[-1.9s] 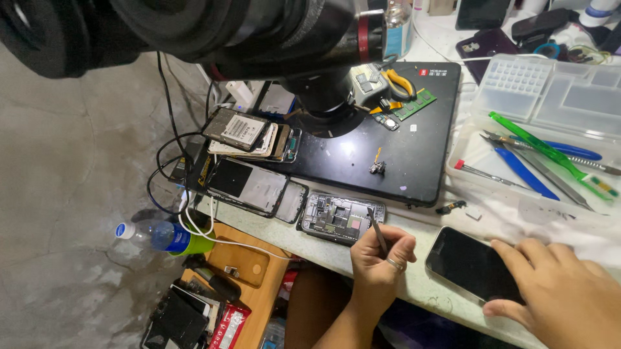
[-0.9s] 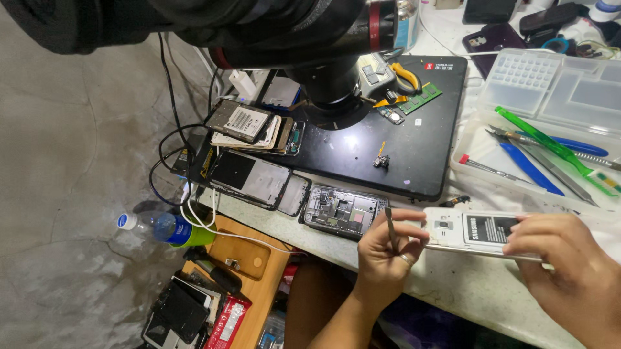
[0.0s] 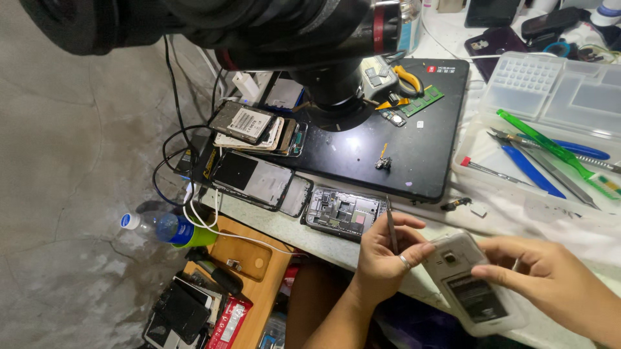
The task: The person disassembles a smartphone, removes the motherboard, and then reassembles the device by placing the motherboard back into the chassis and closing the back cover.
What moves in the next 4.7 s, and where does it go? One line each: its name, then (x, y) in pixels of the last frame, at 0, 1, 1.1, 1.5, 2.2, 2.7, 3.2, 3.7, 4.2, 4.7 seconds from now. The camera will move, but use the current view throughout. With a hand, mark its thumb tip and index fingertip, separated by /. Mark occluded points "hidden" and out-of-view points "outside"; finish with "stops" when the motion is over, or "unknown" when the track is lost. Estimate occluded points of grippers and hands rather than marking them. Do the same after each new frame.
white Samsung smartphone: (470, 283) (477, 264) (477, 264) (477, 264) (466, 262) (469, 265) (471, 268) (469, 264) stops
Samsung phone battery: (476, 298) (467, 259) (467, 259) (467, 259) (467, 259) (467, 259) (464, 262) (424, 240) (317, 169) (323, 149)
metal pry tool: (391, 229) (394, 216) (396, 214) (421, 223) (418, 248) (415, 266) (413, 264) (408, 294) hidden hidden
left hand: (428, 246)/(422, 224) (397, 225)/(414, 203) (400, 224)/(417, 206) (426, 238)/(416, 213) (422, 284)/(411, 281) (410, 279)/(408, 279) (404, 267)/(409, 261) (401, 259)/(413, 244) (321, 187)/(323, 165) (309, 186)/(320, 158)
right hand: (478, 274)/(473, 257) (528, 269)/(551, 267) (533, 260)/(554, 254) (493, 286)/(483, 234) (463, 289)/(452, 235) (465, 292)/(452, 236) (473, 289)/(460, 237) (464, 302)/(451, 230) (459, 289)/(449, 237) (460, 289)/(449, 236)

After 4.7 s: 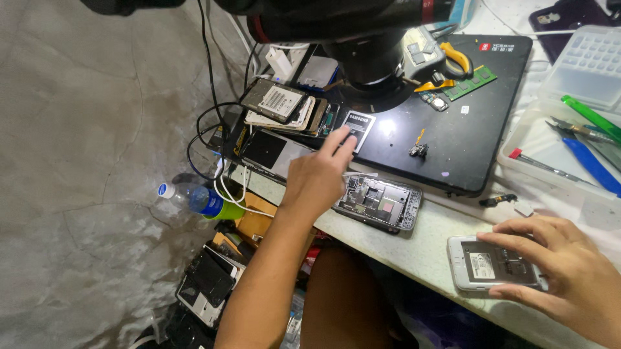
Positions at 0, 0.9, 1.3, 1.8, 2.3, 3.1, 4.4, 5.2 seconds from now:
white Samsung smartphone: (506, 265) (512, 265) (506, 263) (506, 262) (509, 260) (519, 282) (510, 266) (514, 267)
metal pry tool: hidden (465, 317) (459, 306) (462, 311) (463, 309) (466, 342) (419, 237) (450, 225)
left hand: (337, 170)/(351, 141) (482, 292)/(470, 283) (465, 283)/(467, 280) (480, 293)/(467, 286) (482, 291)/(469, 285) outside/(467, 329) (421, 235)/(414, 228) (465, 229)/(450, 214)
right hand: (496, 293)/(488, 236) (556, 242)/(553, 217) (616, 231)/(619, 210) outside (617, 226)/outside (475, 317)/(482, 267) (517, 300)/(492, 236) (516, 300)/(491, 237)

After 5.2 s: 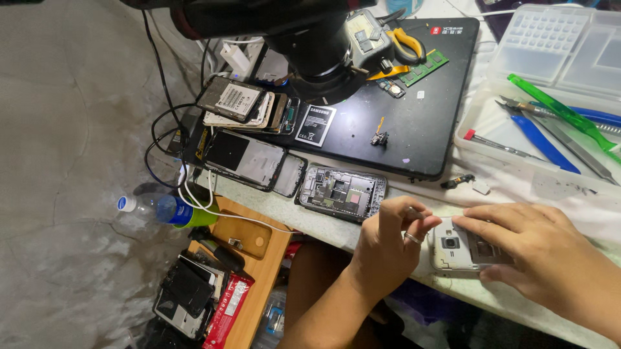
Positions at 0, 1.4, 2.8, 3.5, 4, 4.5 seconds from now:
white Samsung smartphone: (485, 245) (483, 247) (496, 250) (502, 236) (497, 240) (497, 240)
metal pry tool: (415, 214) (416, 230) hidden (447, 206) hidden hidden
green toothbrush: (572, 116) (572, 116) (572, 116) (572, 116) (572, 116) (591, 112)
left hand: (431, 217)/(415, 204) (386, 242)/(412, 213) (436, 247)/(432, 241) (421, 213)/(436, 202) (516, 146)/(532, 138) (585, 135)/(572, 140)
right hand: (487, 278)/(460, 219) (482, 277)/(461, 216) (493, 282)/(467, 225) (503, 274)/(487, 227) outside outside

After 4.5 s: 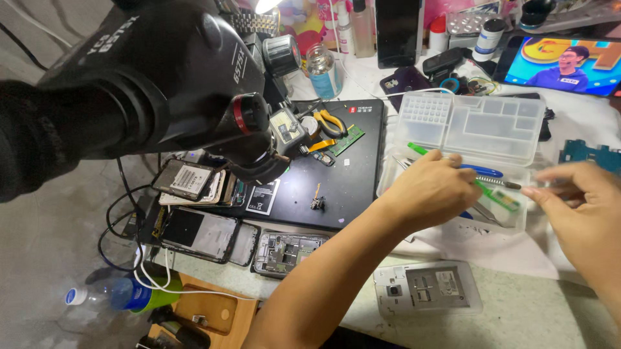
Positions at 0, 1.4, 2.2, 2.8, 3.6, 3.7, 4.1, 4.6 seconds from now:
white Samsung smartphone: (427, 288) (419, 294) (417, 297) (417, 295) (421, 302) (421, 302) (421, 302) (416, 305)
curved metal tweezers: (482, 210) (360, 293) (357, 291) (355, 289) (348, 285) (349, 284) (348, 290) (370, 305)
small white speaker cover: hidden (385, 279) (385, 279) (382, 277) (386, 251) (386, 249) (388, 236) (388, 236)
left hand: (464, 197)/(458, 200) (340, 313)/(354, 294) (340, 315)/(353, 284) (346, 302)/(353, 285) (350, 299)/(351, 282) (349, 302)/(351, 283) (345, 308)/(351, 288) (364, 327)/(371, 295)
right hand: (529, 188)/(539, 195) (413, 323)/(408, 262) (413, 323)/(405, 264) (413, 323)/(406, 266) (416, 255)/(416, 248) (430, 245)/(431, 240) (493, 205)/(489, 199) (398, 296)/(397, 284)

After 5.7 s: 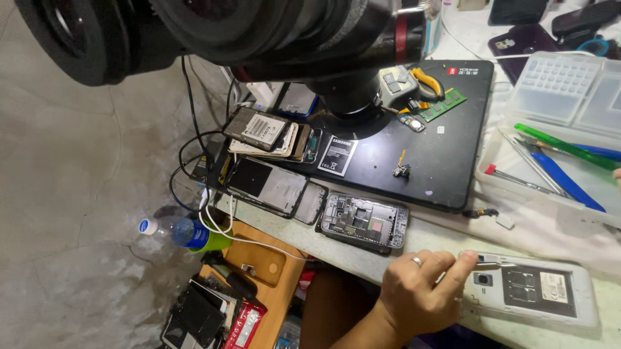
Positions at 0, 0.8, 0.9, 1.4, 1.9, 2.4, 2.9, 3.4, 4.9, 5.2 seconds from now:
white Samsung smartphone: (530, 289) (530, 289) (530, 289) (517, 272) (523, 268) (519, 268) (517, 267) (515, 269) (510, 275) (511, 276)
curved metal tweezers: (482, 266) (449, 244) (446, 232) (445, 254) (452, 255) (445, 254) (442, 254) (445, 255) (439, 266) (437, 281)
left hand: (455, 275)/(473, 251) (445, 250)/(450, 232) (436, 245)/(440, 224) (422, 263)/(436, 247) (439, 266)/(444, 253) (422, 270)/(437, 247) (421, 266)/(437, 247) (427, 269)/(441, 249) (423, 271)/(438, 259) (427, 285)/(442, 276)
right hand: (595, 194)/(592, 185) (550, 244)/(561, 223) (523, 266)/(533, 242) (488, 295)/(488, 247) (490, 294)/(491, 247) (488, 295)/(489, 247) (487, 295)/(485, 248) (487, 306)/(496, 245) (488, 303)/(496, 252) (487, 297)/(498, 280)

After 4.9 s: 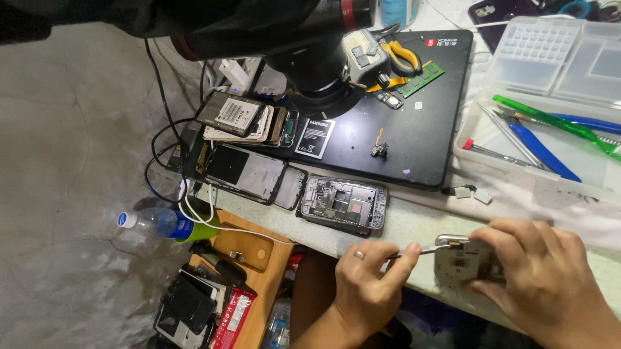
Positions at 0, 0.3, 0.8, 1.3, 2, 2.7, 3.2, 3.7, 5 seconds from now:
white Samsung smartphone: (488, 262) (489, 268) (488, 270) (484, 267) (484, 265) (472, 265) (487, 270) (487, 269) (507, 270)
curved metal tweezers: (419, 252) (418, 268) (419, 270) (414, 268) (416, 265) (421, 280) (426, 252) (435, 270) (476, 346)
left hand: (404, 259)/(417, 246) (408, 273)/(421, 263) (411, 275)/(421, 265) (408, 269)/(417, 263) (407, 270)/(419, 261) (434, 271)/(429, 261) (438, 272)/(435, 262) (435, 273)/(435, 264) (467, 313)/(463, 304)
right hand: (474, 285)/(480, 233) (472, 279)/(482, 262) (468, 281)/(481, 261) (467, 282)/(479, 260) (467, 283)/(480, 258) (472, 283)/(474, 257) (476, 284)/(475, 261) (483, 280)/(469, 265) (491, 331)/(520, 269)

